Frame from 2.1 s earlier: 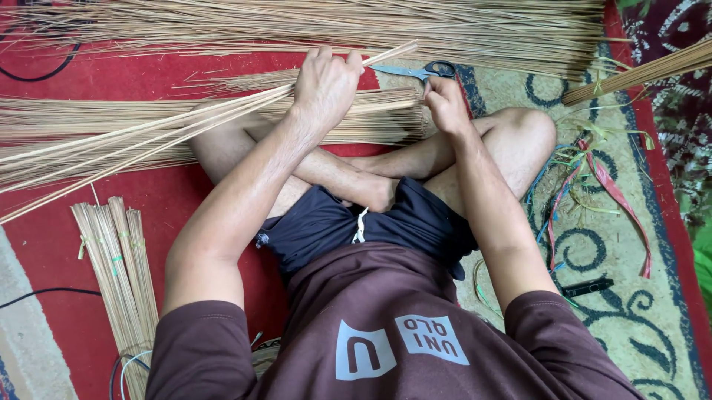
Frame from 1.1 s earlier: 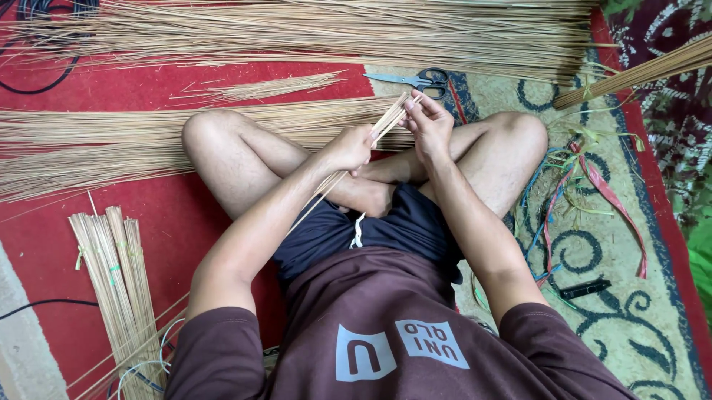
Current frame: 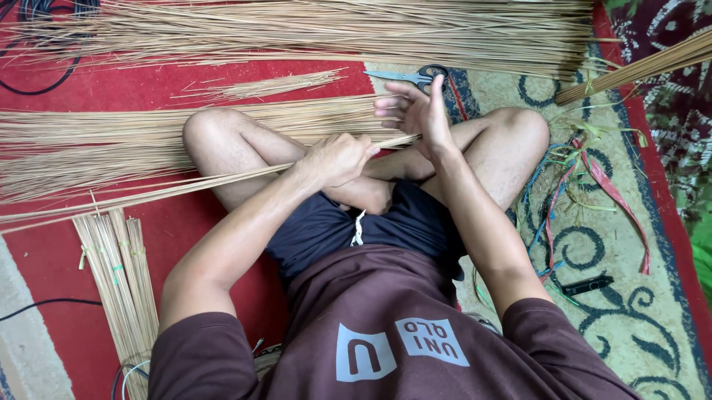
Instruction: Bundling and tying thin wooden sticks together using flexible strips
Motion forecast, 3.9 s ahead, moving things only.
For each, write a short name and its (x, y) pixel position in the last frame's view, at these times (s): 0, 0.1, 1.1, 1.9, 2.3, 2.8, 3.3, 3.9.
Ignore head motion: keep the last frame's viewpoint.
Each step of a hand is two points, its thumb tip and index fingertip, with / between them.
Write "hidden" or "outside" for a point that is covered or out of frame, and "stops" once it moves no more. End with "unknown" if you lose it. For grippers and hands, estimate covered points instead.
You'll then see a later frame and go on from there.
bunch of long thin wooden sticks: (228, 179) (223, 180) (215, 161) (206, 137) (213, 176) (219, 173) (204, 194) (203, 196)
left hand: (372, 148)/(357, 151) (367, 146)/(351, 148) (367, 137)/(359, 137) (357, 139)/(356, 138) (354, 144)/(348, 145) (362, 149)/(348, 151) (316, 146)/(310, 149) (320, 146)/(314, 147)
right hand: (453, 75)/(395, 81) (472, 72)/(412, 73) (390, 134)/(392, 126) (385, 140)/(391, 136) (388, 130)/(392, 115) (460, 65)/(405, 77) (414, 94)/(417, 90) (397, 117)/(398, 109)

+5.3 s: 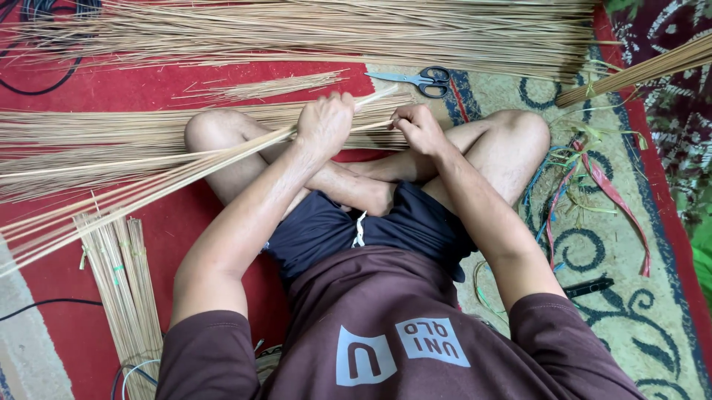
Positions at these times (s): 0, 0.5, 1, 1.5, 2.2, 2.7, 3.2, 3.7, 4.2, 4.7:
bunch of long thin wooden sticks: (211, 161) (227, 234) (312, 201) (312, 211) (226, 177) (218, 166) (218, 164) (211, 171) (212, 174) (211, 151)
left hand: (346, 111)/(341, 112) (355, 132)/(351, 141) (372, 134)/(368, 148) (376, 134)/(373, 153) (375, 148)/(359, 150) (371, 158)/(354, 159) (374, 157)/(357, 157) (375, 158)/(360, 157) (374, 151)/(361, 154) (374, 149)/(360, 148)
right hand: (395, 120)/(394, 130) (403, 111)/(409, 102) (398, 112)/(407, 93) (394, 114)/(405, 93) (470, 80)/(418, 80) (456, 85)/(397, 94) (418, 97)/(380, 105) (389, 156)/(387, 152) (396, 148)/(398, 141) (390, 151)/(399, 149)

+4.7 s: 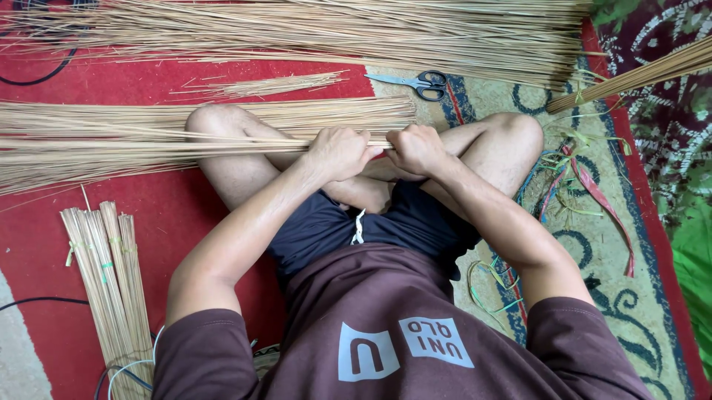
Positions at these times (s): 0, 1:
right hand: (389, 151)/(398, 149) (445, 86)/(389, 95)

